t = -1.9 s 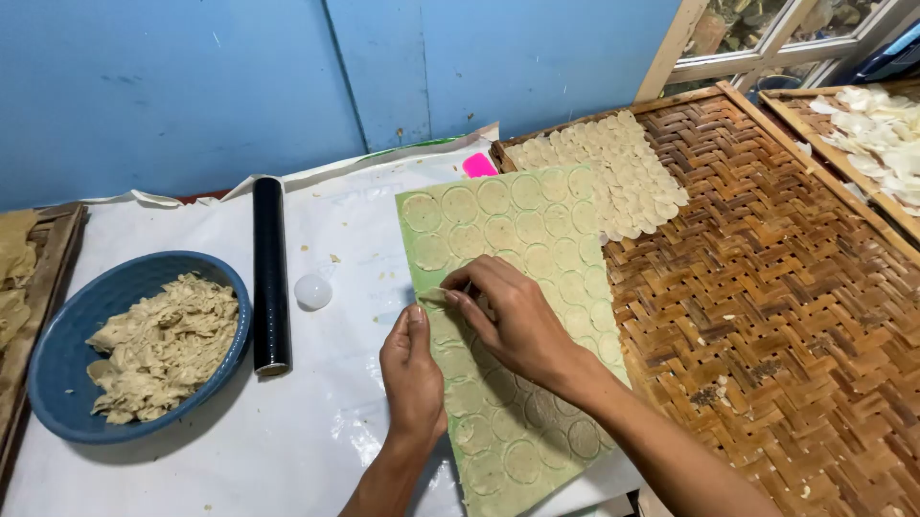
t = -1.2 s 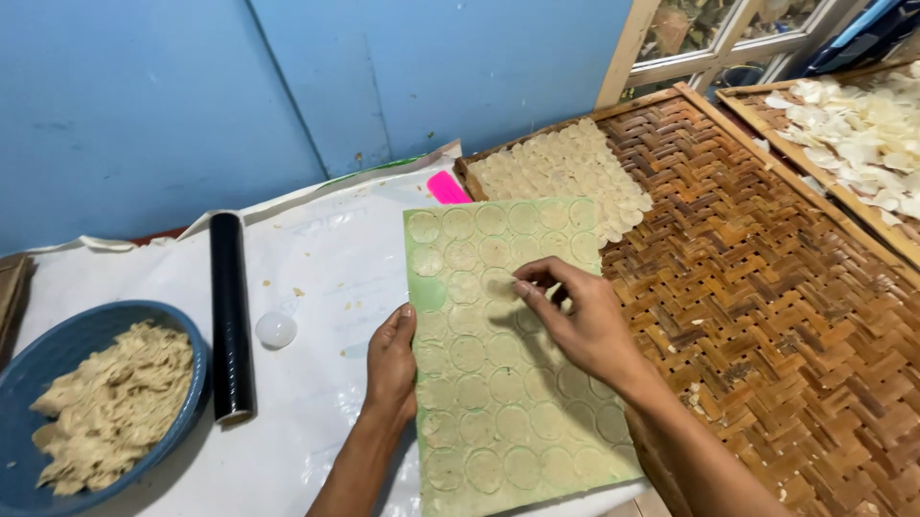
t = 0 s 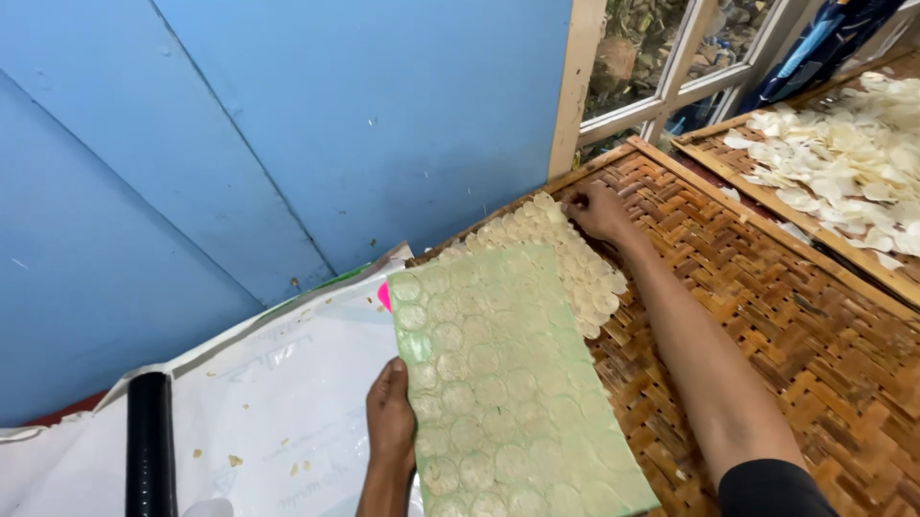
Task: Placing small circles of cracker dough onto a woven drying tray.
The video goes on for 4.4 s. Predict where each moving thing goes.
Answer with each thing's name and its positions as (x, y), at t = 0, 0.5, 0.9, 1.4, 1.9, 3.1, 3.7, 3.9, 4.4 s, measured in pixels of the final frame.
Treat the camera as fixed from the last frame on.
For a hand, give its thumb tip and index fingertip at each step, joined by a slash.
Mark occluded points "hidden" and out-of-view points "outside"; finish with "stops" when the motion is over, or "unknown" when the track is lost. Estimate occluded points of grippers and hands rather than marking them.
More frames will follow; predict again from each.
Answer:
green sheet with cut dough: (506, 385) (516, 380) (517, 386) (521, 398) (513, 404) (515, 407) stops
small dough circle: (421, 378) (433, 375) (435, 375) (434, 379) (433, 388) (432, 391) (535, 276) (565, 248) (575, 213)
small dough circle: (448, 337) (459, 340) (463, 341) (464, 343) hidden hidden (463, 349) stops
small dough circle: (466, 434) (473, 436) (475, 437) (482, 437) stops
small dough circle: (427, 409) (436, 408) (440, 408) (442, 408) (444, 417) stops
small dough circle: (433, 442) (439, 441) (444, 442) (447, 443) stops
right hand: (569, 210)/(568, 207) (564, 200)/(571, 192) (569, 198)/(571, 191) (504, 276)/(505, 266) (448, 356)/(442, 351) (444, 395)/(441, 386) (539, 282)/(536, 271) (570, 250)/(567, 245) (576, 212)/(577, 207)

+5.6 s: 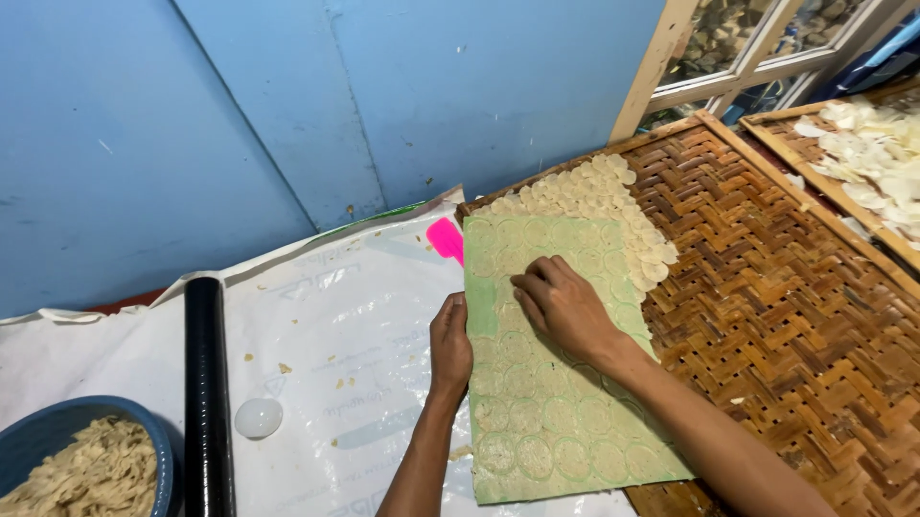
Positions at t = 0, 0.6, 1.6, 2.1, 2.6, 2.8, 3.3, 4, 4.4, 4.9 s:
small dough circle: (516, 290) (519, 280) (627, 227) (635, 186) (634, 187) (632, 191) (630, 206) (625, 206) (636, 188) (637, 184)
right hand: (518, 291)/(518, 285) (516, 285)/(518, 277) (628, 224)/(628, 218) (635, 185)/(634, 180) (633, 182)/(634, 178) (635, 189)/(637, 175) (634, 213)/(628, 205) (626, 213)/(629, 209) (627, 193)/(628, 188) (639, 182)/(640, 180)

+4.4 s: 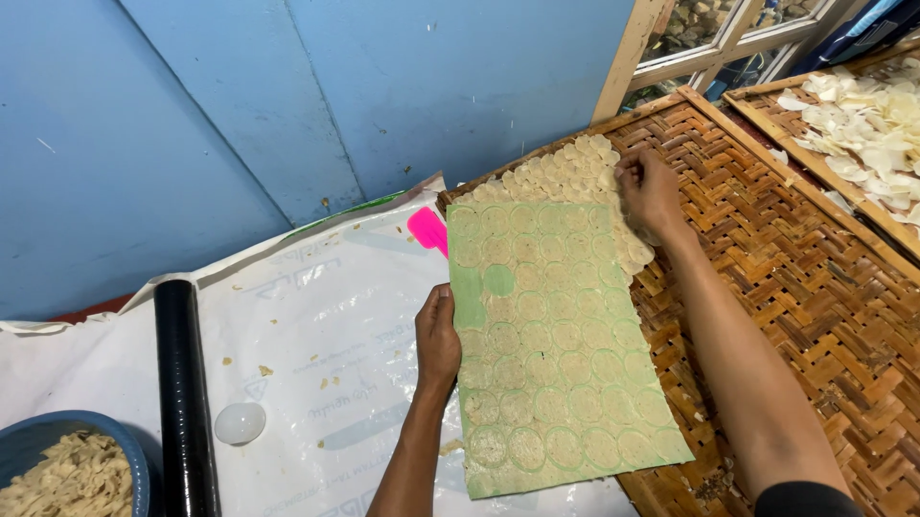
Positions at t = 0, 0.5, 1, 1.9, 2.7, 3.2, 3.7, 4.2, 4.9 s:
small dough circle: (502, 309) (503, 309) (501, 311) (496, 309) (500, 304) (497, 314) (583, 235) (623, 178) (626, 177)
right hand: (610, 177)/(612, 172) (623, 166)/(623, 163) (621, 167)/(621, 162) (509, 310)/(505, 303) (502, 309)/(503, 301) (508, 317)/(506, 310) (594, 235)/(594, 223) (623, 179)/(623, 172) (629, 174)/(626, 167)

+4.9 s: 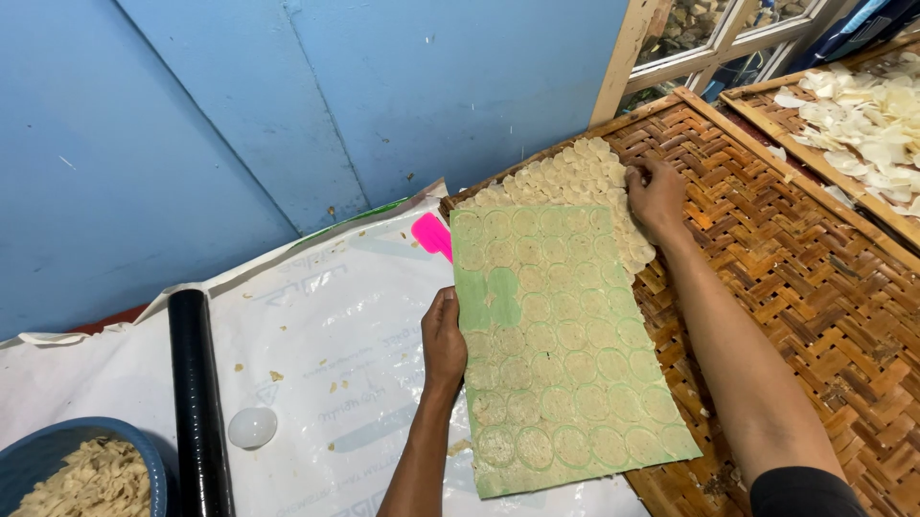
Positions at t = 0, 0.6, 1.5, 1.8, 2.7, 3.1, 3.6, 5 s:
small dough circle: (509, 340) (510, 339) (506, 338) (533, 313) (632, 184) (631, 185) (622, 189) (622, 189)
right hand: (630, 174)/(628, 167) (516, 334)/(513, 327) (512, 342)/(511, 337) (547, 306)/(539, 299) (628, 181)/(630, 175) (633, 181)/(633, 177) (610, 224)/(613, 208) (514, 383)/(517, 377)

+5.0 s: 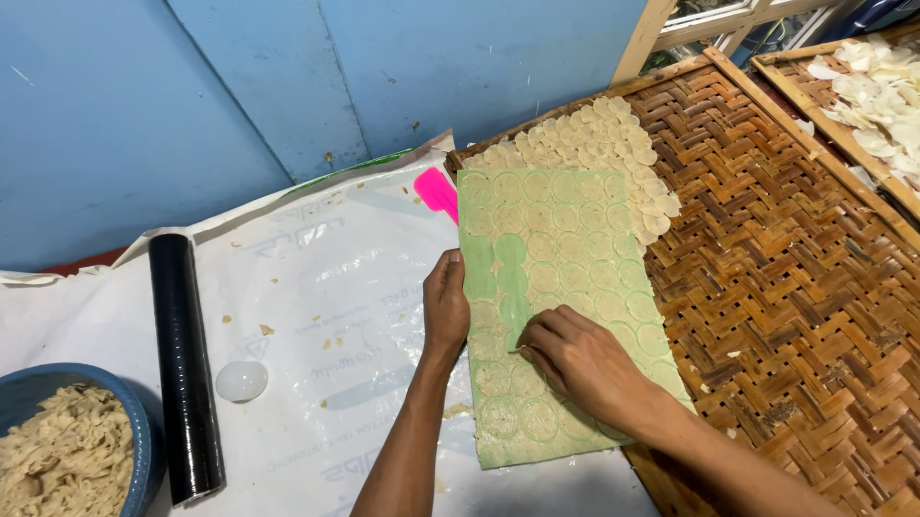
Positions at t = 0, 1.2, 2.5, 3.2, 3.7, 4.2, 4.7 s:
small dough circle: (519, 348) (658, 166) (658, 170) (658, 168) (658, 168) (658, 168) hidden
small dough circle: (484, 314) (487, 312) (487, 310) (484, 313) (486, 310) (486, 320) (596, 229)
right hand: (523, 353)/(526, 346) (653, 165)/(659, 158) (655, 170)/(665, 158) (529, 290)/(526, 275) (488, 317)/(493, 308) (496, 320)/(492, 314) (607, 230)/(605, 216)

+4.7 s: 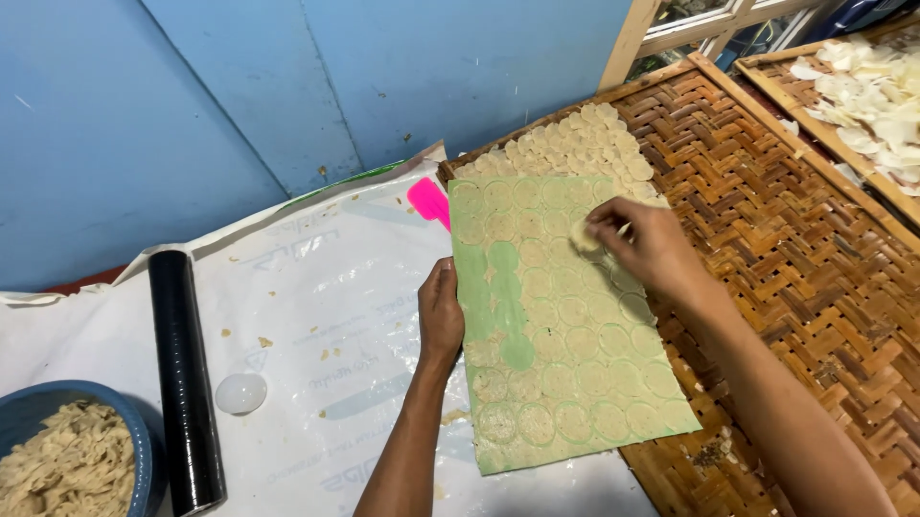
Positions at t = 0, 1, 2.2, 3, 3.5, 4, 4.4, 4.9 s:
small dough circle: (584, 233) (662, 181) (653, 183) (653, 183) (653, 183) hidden hidden hidden
small dough circle: (484, 352) (484, 353) (484, 353) (498, 338) (632, 225) (662, 186) (666, 193) (666, 194)
right hand: (596, 234)/(594, 220) (661, 180)/(662, 170) (486, 354)/(496, 352) (516, 335)/(510, 327) (643, 221)/(644, 219) (661, 186)/(664, 187) (674, 194)/(680, 194) (678, 191)/(683, 189)

